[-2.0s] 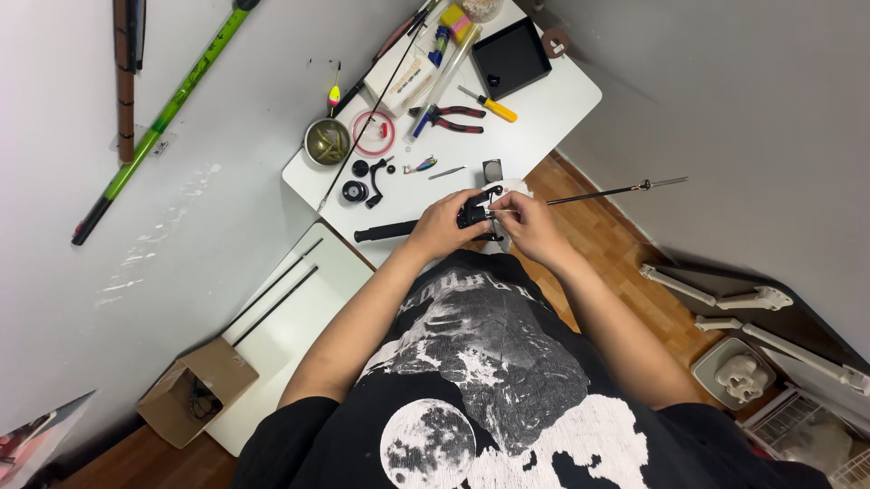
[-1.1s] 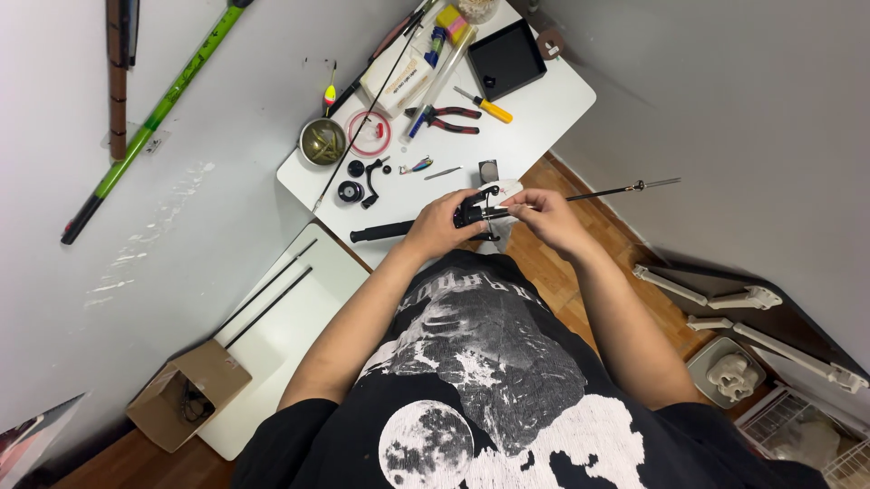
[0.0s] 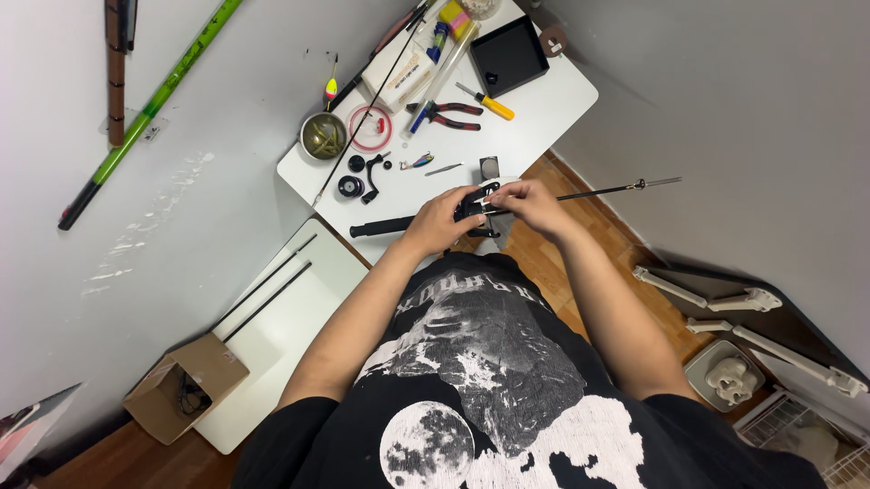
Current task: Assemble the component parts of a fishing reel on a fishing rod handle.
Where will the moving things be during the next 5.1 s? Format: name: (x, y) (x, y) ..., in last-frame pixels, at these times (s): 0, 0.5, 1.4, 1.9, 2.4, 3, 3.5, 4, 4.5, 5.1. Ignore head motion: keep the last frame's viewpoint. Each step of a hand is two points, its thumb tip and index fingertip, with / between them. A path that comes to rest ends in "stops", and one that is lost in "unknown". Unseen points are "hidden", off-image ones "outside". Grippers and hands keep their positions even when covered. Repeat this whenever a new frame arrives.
left hand: (483, 219)/(477, 188) (474, 200)/(471, 190) (469, 202)/(465, 189) (466, 198)/(468, 186) stops
right hand: (496, 198)/(490, 201) (499, 195)/(492, 205) (490, 219)/(491, 225) (486, 220)/(487, 223) (489, 216)/(491, 220) (491, 221)/(495, 223) (492, 215)/(495, 216) (491, 204)/(493, 203) (490, 205)/(496, 206) (498, 199)/(496, 210)

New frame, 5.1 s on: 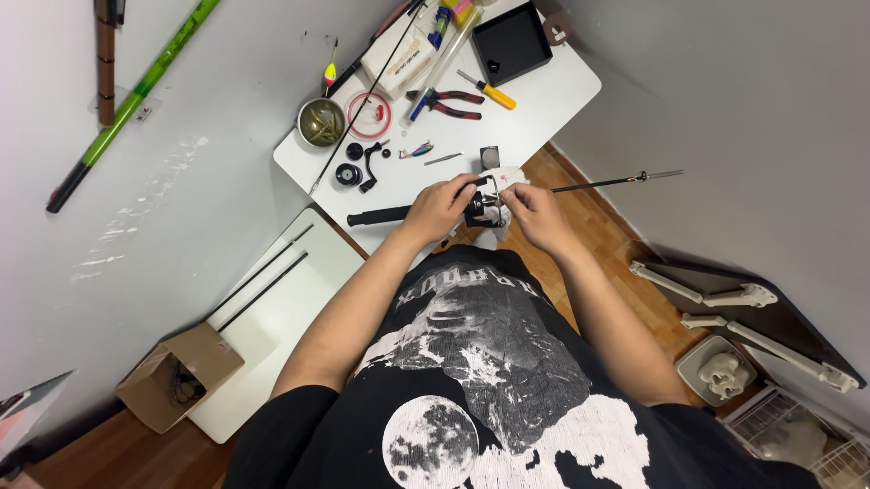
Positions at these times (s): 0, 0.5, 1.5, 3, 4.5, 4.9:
right hand: (504, 193)/(500, 204) (499, 213)/(501, 220) (502, 215)/(503, 219) (495, 199)/(499, 201) (495, 207)/(489, 205) (493, 208)/(487, 210)

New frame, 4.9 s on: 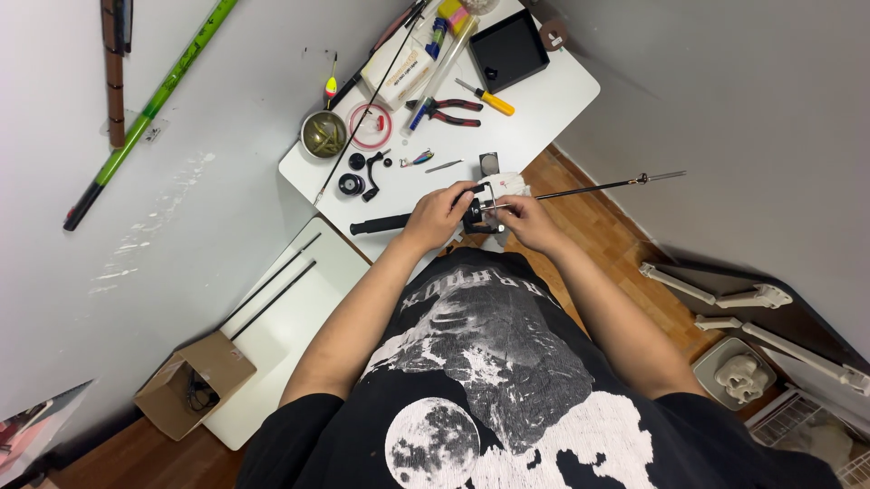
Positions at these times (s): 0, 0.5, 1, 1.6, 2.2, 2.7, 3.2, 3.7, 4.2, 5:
left hand: (471, 196)/(475, 187) (471, 194)/(474, 187) (470, 195)/(474, 187) (470, 195)/(474, 187) (470, 195)/(474, 187) (471, 195)/(475, 186) (471, 196)/(475, 187) (473, 196)/(478, 188) (475, 197)/(478, 187) (487, 203)/(487, 193)
right hand: (494, 212)/(488, 214) (495, 213)/(490, 216) (494, 215)/(491, 221) (495, 216)/(497, 225) (495, 217)/(494, 223) (497, 217)/(495, 223) (500, 220)/(497, 224) (495, 207)/(499, 210) (501, 210)/(506, 215) (506, 210)/(510, 218)

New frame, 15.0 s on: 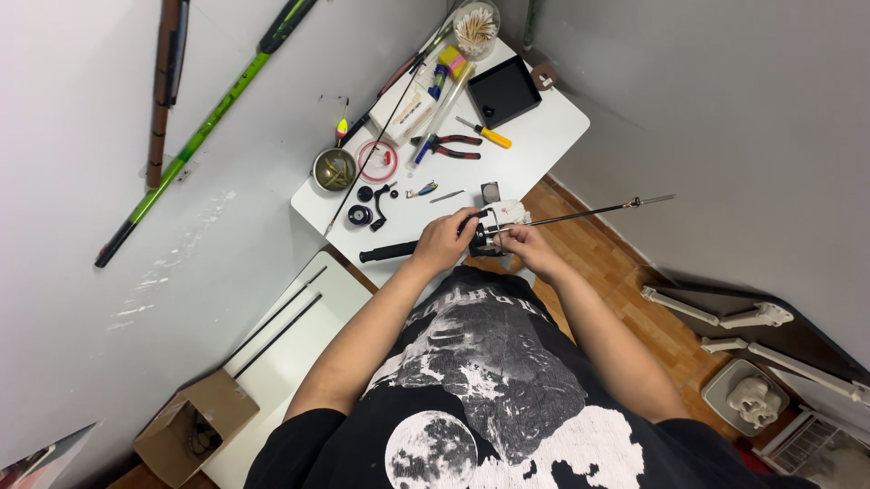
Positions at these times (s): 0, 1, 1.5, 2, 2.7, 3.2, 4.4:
right hand: (499, 238)/(493, 241) (498, 229)/(501, 231) (499, 230)/(499, 232) (501, 228)/(502, 225) (500, 225)/(502, 223) (499, 227)/(502, 227) (498, 225)/(499, 230)

